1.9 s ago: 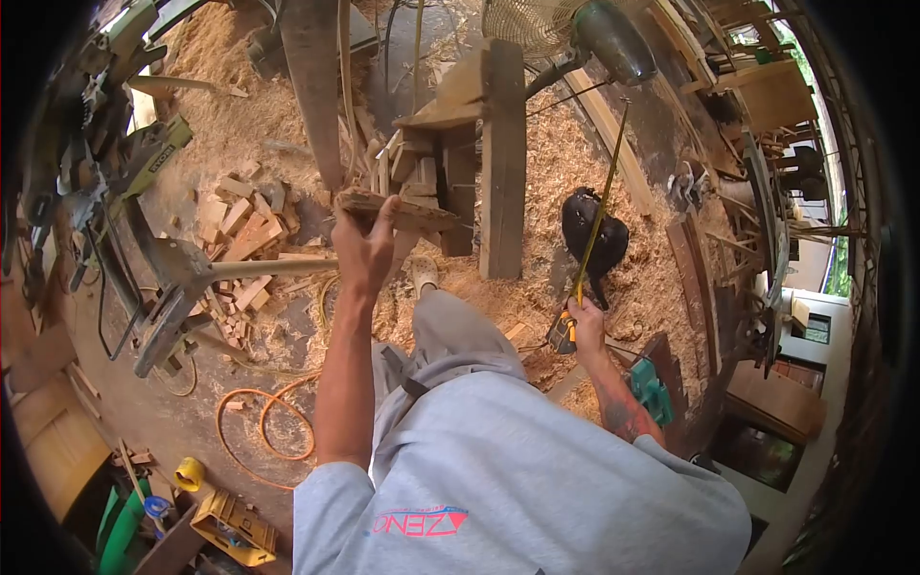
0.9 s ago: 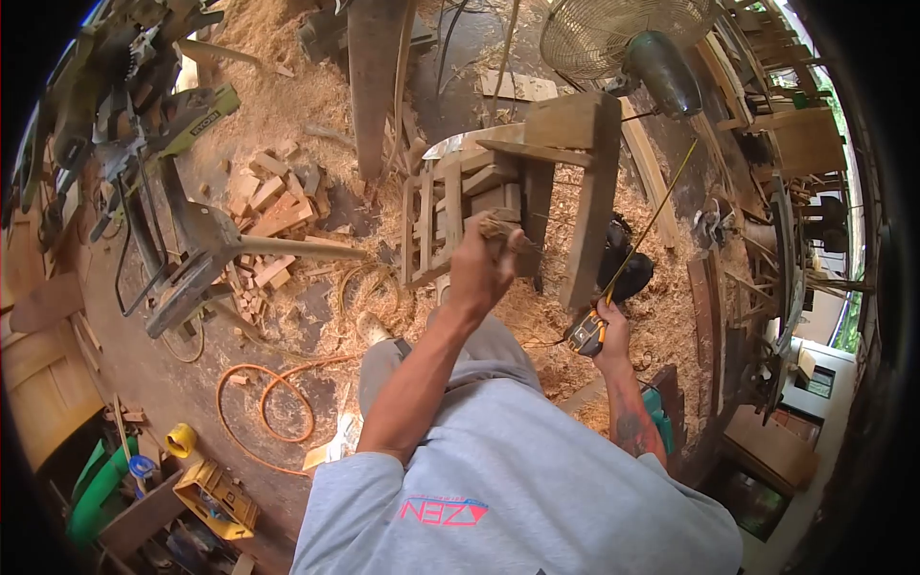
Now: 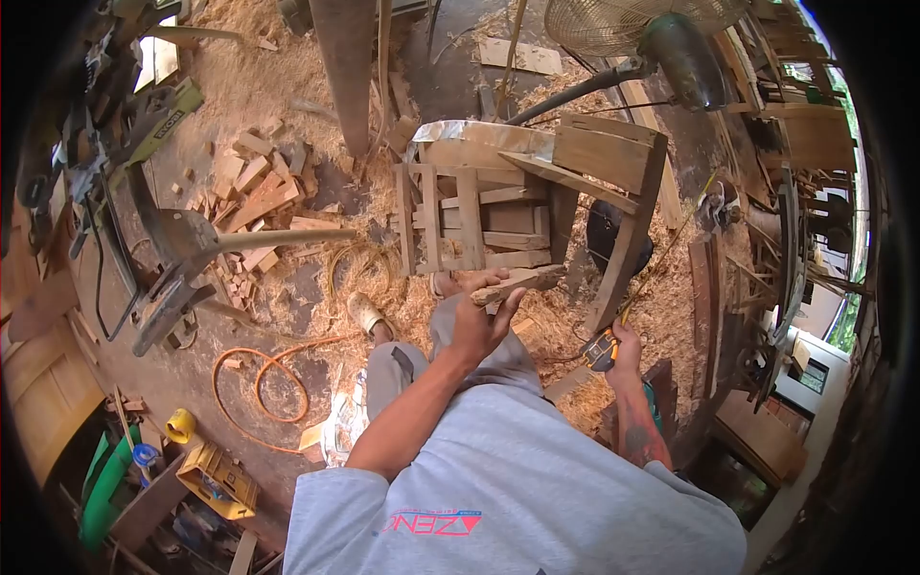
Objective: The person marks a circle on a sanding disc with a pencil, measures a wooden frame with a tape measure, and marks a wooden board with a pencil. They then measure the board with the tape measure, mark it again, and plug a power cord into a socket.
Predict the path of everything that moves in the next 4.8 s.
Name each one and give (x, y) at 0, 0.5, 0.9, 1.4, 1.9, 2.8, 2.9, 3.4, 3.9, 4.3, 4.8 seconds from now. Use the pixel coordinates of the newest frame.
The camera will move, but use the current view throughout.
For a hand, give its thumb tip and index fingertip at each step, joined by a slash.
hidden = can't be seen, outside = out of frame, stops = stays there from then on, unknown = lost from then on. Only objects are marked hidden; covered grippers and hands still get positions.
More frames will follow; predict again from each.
wooden chair frame: (517, 213) (507, 207) (499, 199) (516, 192) (468, 220) (432, 243) (419, 249) (394, 284) (396, 342) (407, 318) (399, 275)
yellow and black tape measure: (601, 349) (602, 344) (595, 341) (587, 343) (586, 346) (634, 299) (631, 301) (617, 283) (607, 329) (614, 328) (606, 298)
yellow pencil: hidden hidden hidden hidden hidden hidden hidden hidden (573, 285) (586, 286) (591, 268)
left hand: (520, 292)/(497, 274) (505, 281)/(480, 265) (477, 268)/(458, 255) (446, 260)/(428, 248) (503, 257)/(476, 235) (488, 297)/(470, 276) (483, 299)/(463, 277) (462, 311)/(434, 285) (470, 382)/(467, 325) (497, 352)/(499, 306) (516, 318)/(508, 305)
right hand: (616, 315)/(609, 315) (618, 309)/(608, 306) (611, 303)/(603, 299) (602, 303)/(594, 302) (593, 306)/(585, 297) (635, 258)/(628, 265) (630, 258)/(625, 266) (590, 231)/(592, 239) (572, 299)/(588, 302) (580, 296)/(595, 300) (582, 278)/(587, 283)

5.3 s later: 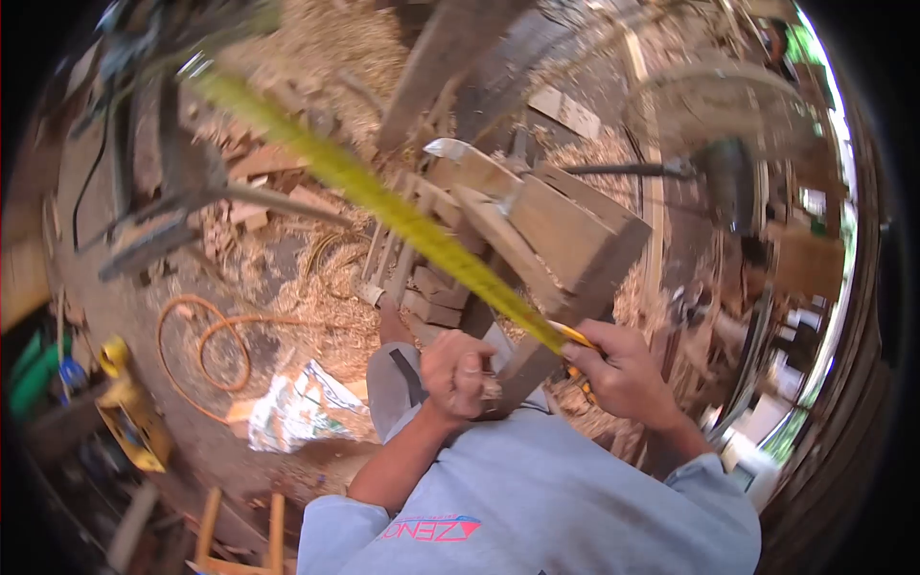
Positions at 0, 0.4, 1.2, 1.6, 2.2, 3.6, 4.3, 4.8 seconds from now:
wooden chair frame: (503, 259) (529, 264) (547, 276) (469, 284) (420, 298) (434, 379) (453, 351) (429, 320)
yellow and black tape measure: (581, 371) (592, 362) (602, 357) (600, 365) (618, 311) (552, 350) (780, 355) (600, 142)
yellow pencil: (572, 335) (577, 325) (578, 318) (596, 306) (588, 243) (527, 311) (788, 203) (534, 133)
left hand: (479, 353)/(490, 354) (477, 344)/(492, 342) (438, 259)/(454, 244) (551, 447)/(549, 415) (546, 350)/(550, 328) (461, 393)/(459, 343) (436, 368)/(478, 326) (533, 319)/(519, 301)
right hand: (573, 342)/(572, 345) (586, 340)/(584, 341) (586, 335)/(590, 336) (587, 317)/(588, 329) (583, 256)/(588, 267) (540, 322)/(533, 300) (795, 237)/(809, 199) (576, 154)/(570, 120)

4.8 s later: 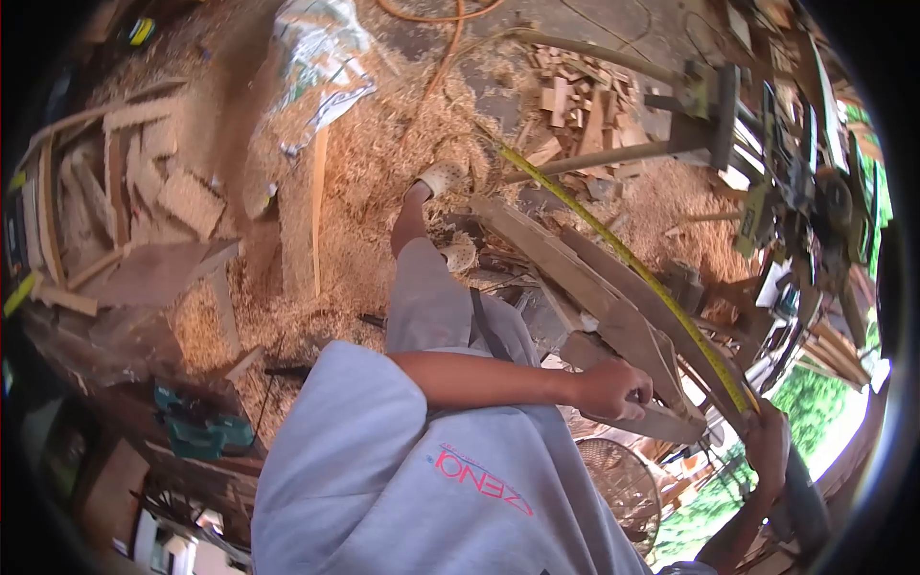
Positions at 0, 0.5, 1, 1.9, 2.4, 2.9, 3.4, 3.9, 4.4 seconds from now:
wooden chair frame: (597, 309) (568, 279) (547, 261) (580, 285) (574, 272) (577, 261) (604, 279) (617, 303) (629, 320)
yellow and black tape measure: (752, 421) (702, 305) (659, 273) (644, 314) (639, 309) (630, 302) (671, 323) (683, 397) (676, 442)
yellow pencil: (752, 401) (684, 277) (639, 252) (624, 280) (621, 275) (613, 264) (653, 285) (666, 348) (664, 394)
left hand: (642, 407)/(644, 394) (648, 393)/(667, 379) (638, 390)/(663, 379) (619, 424)/(643, 409) (617, 418)/(646, 403) (624, 410)/(658, 389) (621, 413)/(648, 397) (607, 421)/(626, 402) (602, 424)/(628, 403)
right hand: (750, 415)/(754, 412) (689, 286)/(690, 282) (640, 263)/(644, 264) (623, 287)/(630, 297) (621, 274)/(630, 285) (619, 263)/(623, 278) (658, 284)/(659, 306) (677, 354)/(672, 369) (675, 404)/(668, 416)

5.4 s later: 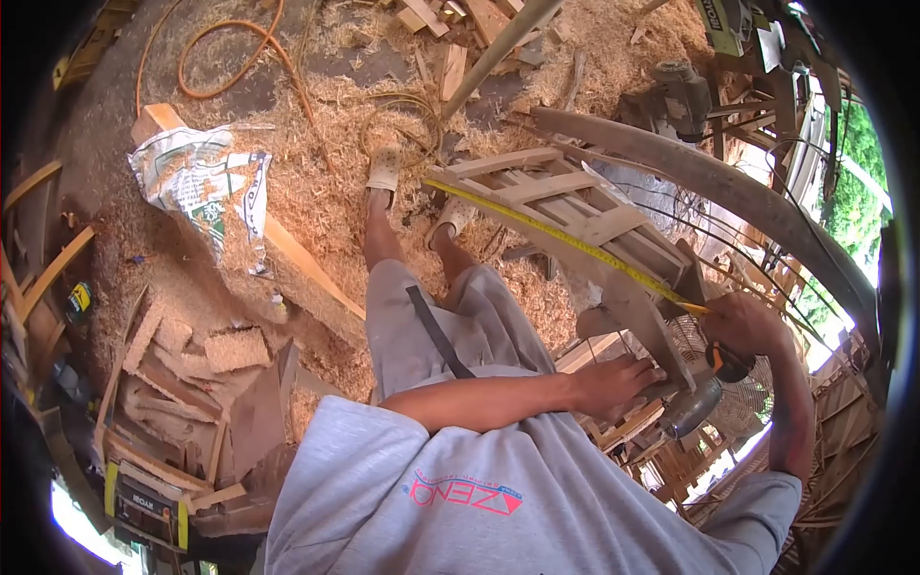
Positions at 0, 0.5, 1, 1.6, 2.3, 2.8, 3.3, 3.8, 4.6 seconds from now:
wooden chair frame: (582, 244) (593, 247) (599, 250) (598, 250) (687, 218) (699, 128) (664, 105) (622, 116) (686, 191)
yellow and black tape measure: (729, 361) (728, 364) (726, 365) (723, 372) (771, 444) (670, 536) (613, 546) (543, 547) (524, 528)
yellow pencil: (693, 308) (695, 307) (692, 311) (689, 316) (775, 365) (688, 483) (626, 507) (549, 528) (536, 501)
left hand: (640, 400)/(661, 372) (645, 398)/(665, 370) (643, 397)/(667, 369) (643, 397)/(666, 369) (682, 289)/(692, 261) (675, 61)/(677, 57) (664, 28)/outside (639, 53)/outside (614, 239)/(616, 252)
right hand: (711, 321)/(718, 324) (710, 320)/(718, 323) (707, 324)/(712, 331) (705, 329)/(708, 336) (779, 390)/(766, 385) (677, 520)/(691, 436) (625, 545)/(617, 475) (543, 556)/(545, 508) (534, 525)/(527, 489)

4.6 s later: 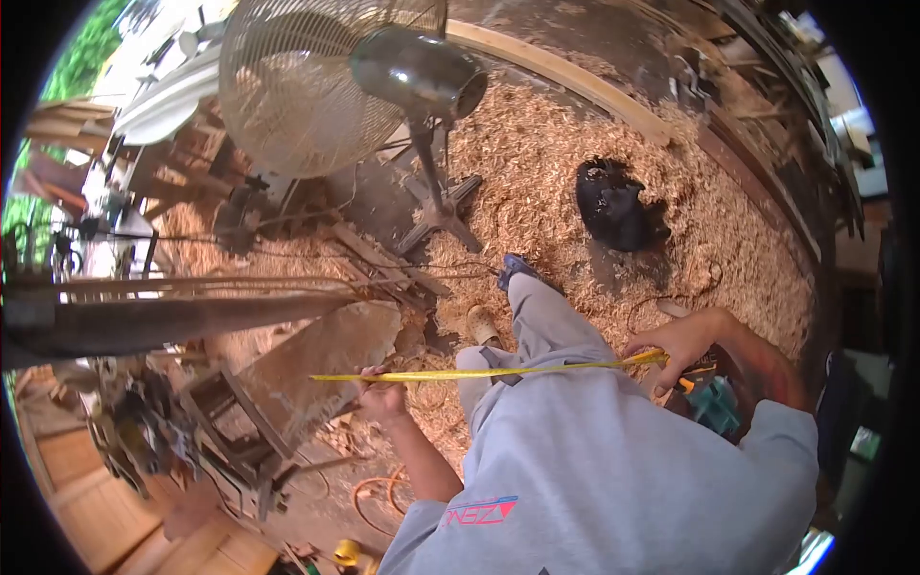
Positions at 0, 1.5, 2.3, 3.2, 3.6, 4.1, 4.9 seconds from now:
yellow and black tape measure: (687, 377) (604, 23) outside (239, 8) hidden hidden hidden
yellow pencil: (644, 358) hidden outside (225, 11) (197, 20) (163, 34) hidden
long curved pale wooden board: hidden (171, 96) (171, 96) (170, 116) (168, 116) (159, 28) (182, 38)
left hand: (350, 377)/(356, 364) outside outside (221, 87)/(234, 100) (226, 82)/(232, 92) outside outside
right hand: (661, 396)/(633, 355) (593, 9)/(595, 7) outside (223, 13)/(233, 14) (214, 38)/(219, 38) (159, 37)/(166, 43) (153, 55)/(154, 59)

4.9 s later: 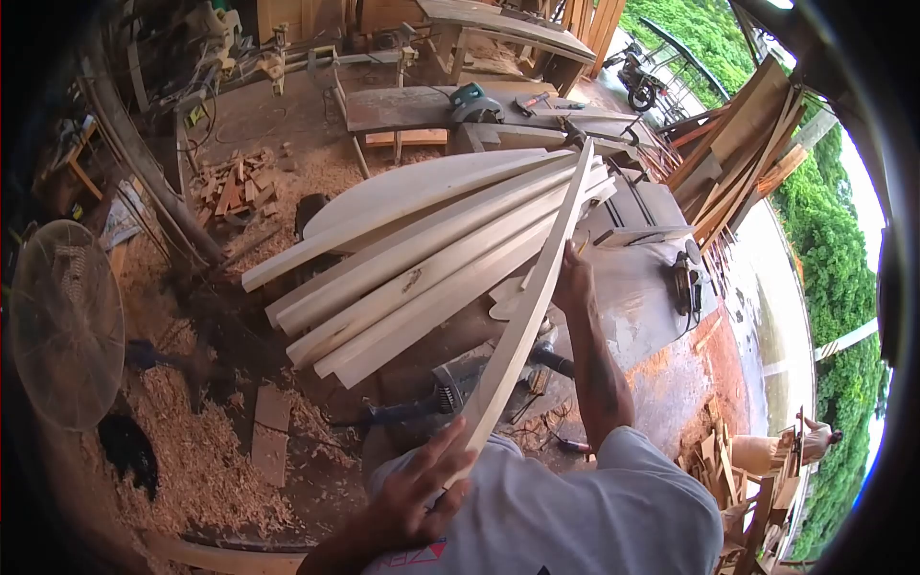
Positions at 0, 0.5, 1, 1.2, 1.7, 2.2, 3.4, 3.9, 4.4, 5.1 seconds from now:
yellow pencil: hidden hidden hidden hidden (569, 409) (543, 434) (593, 415) (585, 382) (605, 375) (633, 341)
long curved pale wooden board: (532, 309) (538, 321) (617, 316) (653, 309) (548, 361) (521, 429) (521, 408) (499, 420) (511, 422) (540, 398)
left hand: (470, 492)/(472, 450) (404, 462)/(422, 446) (453, 444)/(476, 425) (489, 439)/(512, 409) (238, 194)/(311, 146) (330, 460)/(350, 455) (284, 437)/(265, 423) (347, 464)/(337, 452) (345, 465)/(345, 458) (360, 463)/(354, 450)
right hand: (572, 236)/(554, 234) (614, 227)/(581, 230) (700, 245)/(672, 236) (704, 274)/(683, 261) (571, 409)/(589, 378) (552, 427)/(546, 410) (592, 409)/(596, 418) (576, 381)/(569, 391) (586, 378)/(586, 385) (615, 340)/(612, 351)

